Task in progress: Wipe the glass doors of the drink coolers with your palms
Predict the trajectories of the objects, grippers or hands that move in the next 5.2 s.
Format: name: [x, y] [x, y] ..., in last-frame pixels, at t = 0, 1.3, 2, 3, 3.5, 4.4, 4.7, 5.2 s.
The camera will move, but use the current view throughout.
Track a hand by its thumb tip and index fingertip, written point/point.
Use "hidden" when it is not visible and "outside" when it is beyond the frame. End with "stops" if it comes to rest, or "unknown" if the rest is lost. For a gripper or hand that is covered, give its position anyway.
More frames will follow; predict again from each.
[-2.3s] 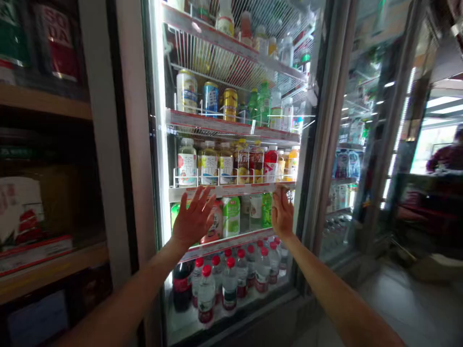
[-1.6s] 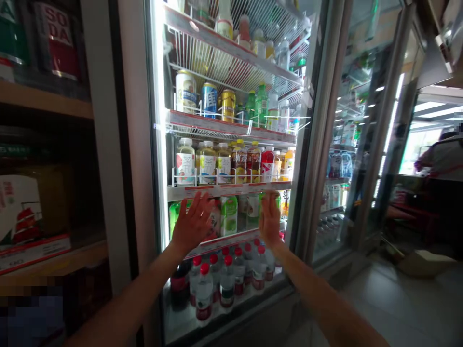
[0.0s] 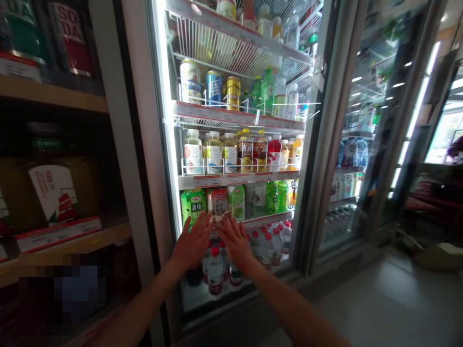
small crumpled wiping cloth: [219, 221] [233, 218] [282, 210] [295, 173] [283, 168] [245, 161] [222, 169] [209, 167]
left hand: [210, 238]/[217, 222] [199, 246]/[202, 226] [218, 235]/[221, 216] [210, 199]/[208, 179] [209, 199]/[209, 179] [207, 197]/[205, 175] [199, 189]/[195, 166] [196, 186]/[194, 164]
right hand: [231, 237]/[220, 224] [234, 238]/[224, 225] [278, 225]/[275, 210] [286, 186]/[285, 171] [275, 183]/[274, 168] [248, 179]/[238, 165] [232, 186]/[218, 174] [220, 183]/[203, 175]

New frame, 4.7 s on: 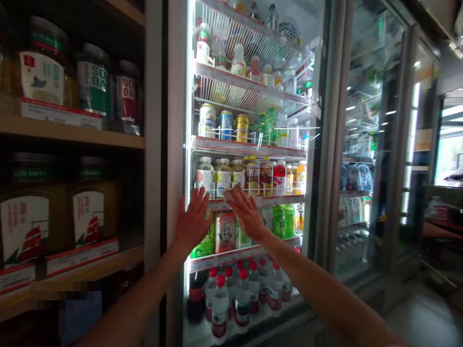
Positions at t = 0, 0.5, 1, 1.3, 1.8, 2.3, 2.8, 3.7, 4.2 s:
small crumpled wiping cloth: [233, 193] [221, 192] [202, 164] [195, 151] [264, 133] [289, 140] [314, 157] [296, 164] [297, 168]
left hand: [211, 212]/[210, 191] [209, 210]/[209, 189] [198, 199]/[197, 178] [188, 182]/[181, 157] [209, 167]/[207, 149] [222, 168]/[217, 150] [223, 168]/[218, 148] [223, 186]/[219, 164] [223, 190]/[219, 169]
right hand: [241, 210]/[229, 198] [230, 206]/[216, 199] [215, 183]/[196, 173] [209, 164]/[189, 152] [254, 150]/[251, 133] [281, 152]/[278, 138] [301, 164]/[302, 148] [286, 174]/[286, 159] [285, 178]/[284, 163]

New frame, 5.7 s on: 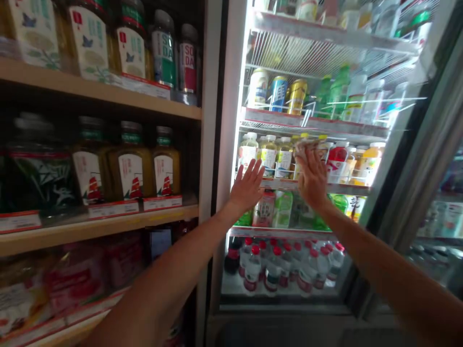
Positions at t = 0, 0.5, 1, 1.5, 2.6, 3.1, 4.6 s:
small crumpled wiping cloth: [307, 150] [299, 171] [267, 174] [251, 195] [283, 219] [290, 216] [337, 198]
left hand: [264, 190]/[265, 167] [257, 206]/[259, 185] [239, 226]/[247, 209] [236, 224]/[238, 203] [263, 226]/[269, 207] [272, 221]/[274, 202] [291, 211]/[297, 193]
right hand: [302, 175]/[296, 160] [297, 194]/[289, 178] [268, 196]/[258, 183] [255, 217]/[243, 205] [286, 235]/[274, 220] [293, 235]/[281, 220] [334, 218]/[328, 199]

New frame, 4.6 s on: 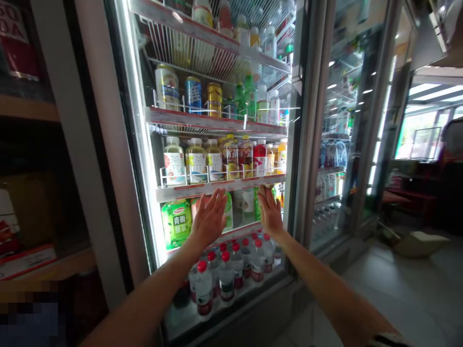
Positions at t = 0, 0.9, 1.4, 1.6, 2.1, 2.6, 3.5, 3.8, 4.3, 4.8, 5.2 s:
small crumpled wiping cloth: [263, 191] [282, 184] [289, 169] [258, 164] [232, 153] [243, 146] [175, 146] [254, 126] [228, 126] [226, 132] [263, 139]
left hand: [225, 216]/[227, 196] [233, 211]/[236, 193] [216, 199]/[218, 176] [203, 196]/[204, 172] [184, 189]/[176, 162] [177, 188]/[167, 160] [171, 173]/[156, 143] [173, 167]/[161, 138] [185, 168]/[177, 141] stops
right hand: [265, 209]/[257, 194] [280, 201]/[275, 185] [279, 183]/[281, 168] [259, 182]/[252, 168] [235, 178]/[223, 162] [241, 167]/[236, 147] [187, 169]/[167, 160] [246, 143]/[241, 124] [234, 149]/[219, 135] [229, 155]/[218, 137] [257, 154]/[254, 136]

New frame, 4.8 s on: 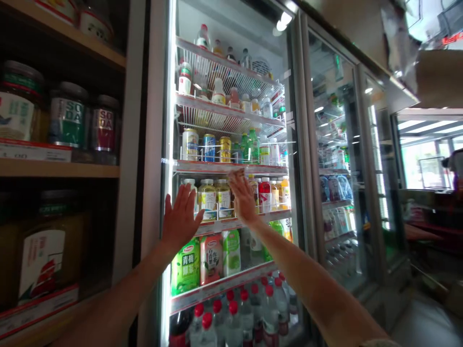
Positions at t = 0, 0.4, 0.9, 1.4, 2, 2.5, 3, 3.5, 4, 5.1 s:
small crumpled wiping cloth: [236, 176] [268, 180] [254, 186] [223, 206] [221, 217] [231, 216] [254, 212] [273, 216] [268, 228] [256, 248]
left hand: [202, 208]/[197, 187] [203, 207]/[197, 186] [208, 213]/[204, 191] [207, 221]/[203, 198] [211, 236]/[207, 214] [210, 244]/[209, 223] [210, 255]/[211, 232] [212, 266]/[212, 242] [214, 273]/[213, 249] [214, 288]/[217, 262]
right hand: [239, 195]/[229, 180] [263, 193]/[260, 178] [256, 204]/[248, 192] [232, 226]/[219, 215] [230, 235]/[216, 227] [233, 236]/[223, 224] [253, 232]/[246, 217] [267, 233]/[264, 216] [267, 244]/[261, 228] [262, 269]/[250, 257]

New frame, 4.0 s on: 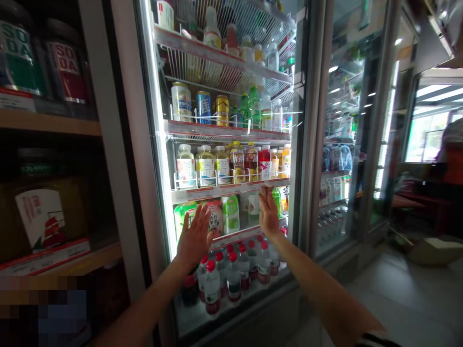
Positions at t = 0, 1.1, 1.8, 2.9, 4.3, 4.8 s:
small crumpled wiping cloth: [265, 193] [253, 211] [275, 209] [230, 189] [209, 155] [214, 144]
left hand: [214, 230]/[211, 210] [214, 242]/[216, 222] [219, 250]/[224, 230] [187, 232]/[191, 211] [215, 173]/[214, 155] [216, 159]/[218, 141]
right hand: [263, 207]/[258, 193] [257, 228]/[247, 219] [269, 224]/[266, 210] [231, 210]/[219, 199] [241, 178]/[238, 162] [241, 174]/[241, 158]

